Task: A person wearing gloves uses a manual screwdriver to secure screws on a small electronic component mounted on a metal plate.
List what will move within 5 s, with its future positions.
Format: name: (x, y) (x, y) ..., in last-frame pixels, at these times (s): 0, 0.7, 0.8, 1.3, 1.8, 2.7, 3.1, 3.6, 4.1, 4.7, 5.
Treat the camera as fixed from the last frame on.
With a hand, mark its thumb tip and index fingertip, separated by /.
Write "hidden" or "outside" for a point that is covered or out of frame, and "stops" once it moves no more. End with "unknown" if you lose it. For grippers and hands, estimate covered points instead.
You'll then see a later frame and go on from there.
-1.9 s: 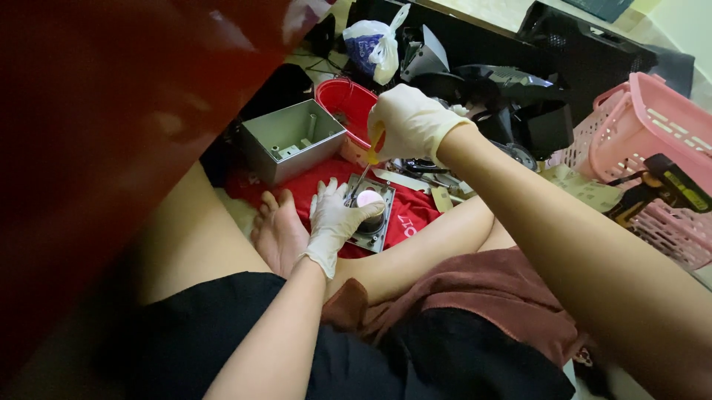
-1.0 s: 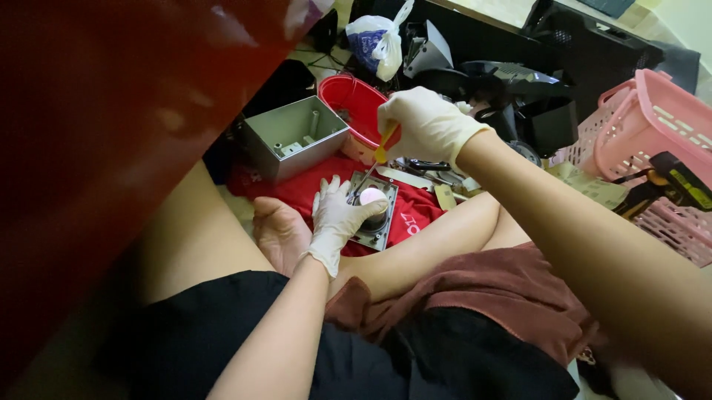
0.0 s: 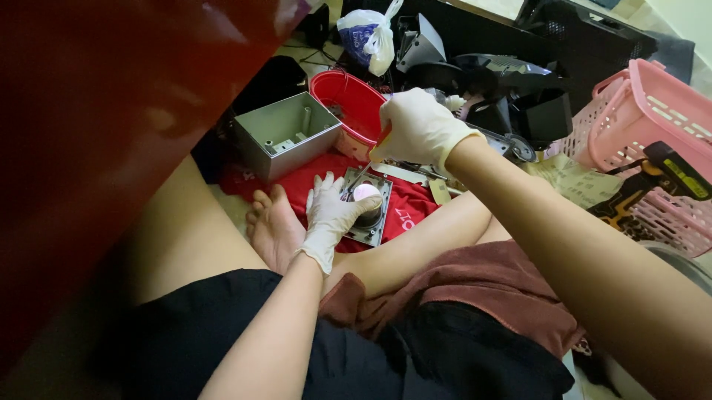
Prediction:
yellow and red screwdriver: (377, 148) (400, 167) (396, 160) (367, 147) (360, 148) (445, 155) (434, 167) (429, 166) (420, 160) (407, 161) (417, 151)
left hand: (384, 198)/(344, 175) (381, 197)/(341, 176) (382, 197)/(342, 176) (376, 203)/(341, 180) (383, 197)/(341, 176) (380, 200)/(340, 180) (377, 199)/(339, 180) (378, 197)/(339, 178) (378, 192)/(354, 175) (403, 191)/(382, 168) (398, 185)/(386, 187)
right hand: (378, 161)/(386, 138) (397, 179)/(418, 168) (408, 171)/(405, 136) (370, 133)/(375, 122) (357, 150)/(363, 124) (455, 131)/(472, 140) (432, 150)/(454, 149) (425, 149)/(446, 150) (423, 161)/(425, 143) (400, 150)/(412, 141) (428, 157)/(415, 128)

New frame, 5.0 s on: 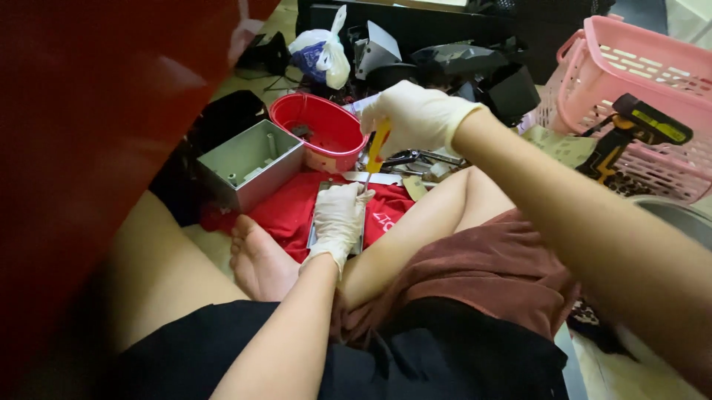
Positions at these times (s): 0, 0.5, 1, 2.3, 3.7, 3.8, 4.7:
yellow and red screwdriver: (375, 156) (369, 162) (379, 159) (358, 176) (354, 169) (354, 172) (361, 172)
right hand: (385, 159)/(368, 133) (364, 164)/(363, 157) (373, 170)/(377, 145) (347, 152)/(358, 144) (350, 161)/(348, 140) (348, 175)/(345, 150) (346, 170)/(365, 144)

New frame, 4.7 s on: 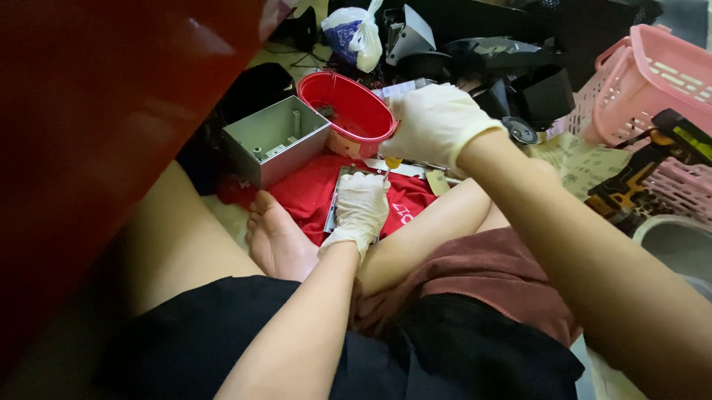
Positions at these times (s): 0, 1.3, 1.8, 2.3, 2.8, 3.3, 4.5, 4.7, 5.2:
yellow and red screwdriver: (393, 159) (387, 162) (397, 162) (407, 165) (392, 166) (397, 161) (452, 193) (437, 199) (427, 201)
left hand: (383, 187)/(376, 190) (384, 187)/(378, 190) (385, 189)/(377, 190) (384, 190)/(379, 193) (392, 186)/(379, 192) (390, 187)/(377, 191) (360, 189)/(351, 181) stops
right hand: (379, 155)/(399, 131) (376, 155)/(382, 143) (394, 151)/(405, 143) (404, 148)/(414, 135) (387, 150)/(396, 142) (397, 152)/(403, 141) (478, 161)/(484, 172) (450, 166)/(463, 173) (441, 166)/(454, 171)

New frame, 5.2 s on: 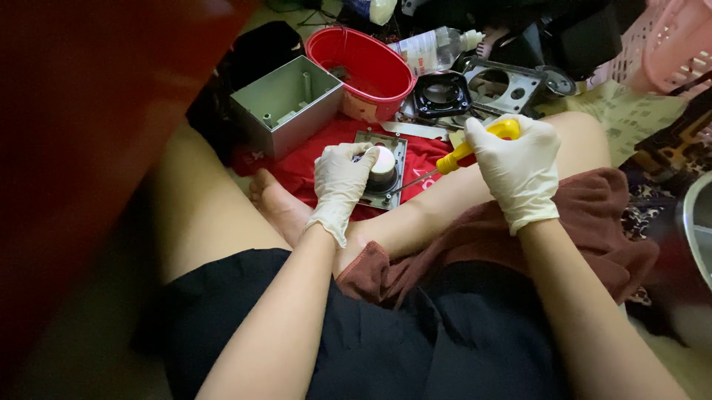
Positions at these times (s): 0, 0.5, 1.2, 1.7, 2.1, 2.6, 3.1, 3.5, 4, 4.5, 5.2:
yellow and red screwdriver: (449, 162) (429, 159) (424, 154) (419, 156) (405, 153) (410, 156) (409, 149) (408, 157) (420, 147) (425, 151) (406, 157)
right hand: (465, 122)/(481, 127) (423, 144)/(432, 131) (419, 159)/(426, 135) (417, 144)/(444, 128) (402, 160)/(408, 147) (403, 152)/(423, 136) (416, 149)/(411, 129) (401, 142)/(425, 134) (430, 153)/(420, 134) (422, 142)/(437, 130) (396, 155)/(419, 138)

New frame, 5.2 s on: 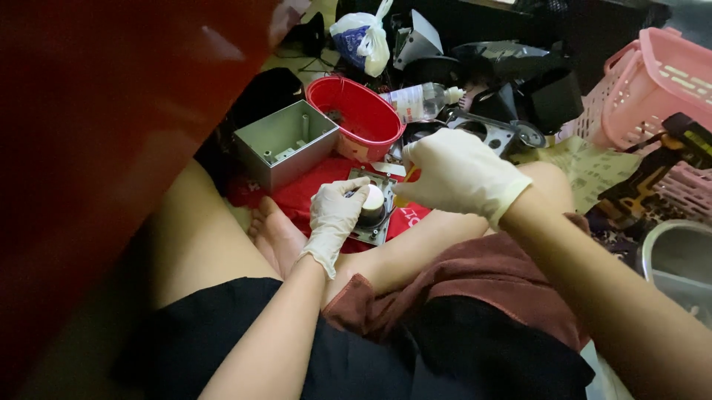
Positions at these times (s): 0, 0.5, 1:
yellow and red screwdriver: (403, 196) (420, 189) (409, 195)
right hand: (394, 194)/(414, 179) (420, 183)/(432, 171) (413, 203)/(411, 183)

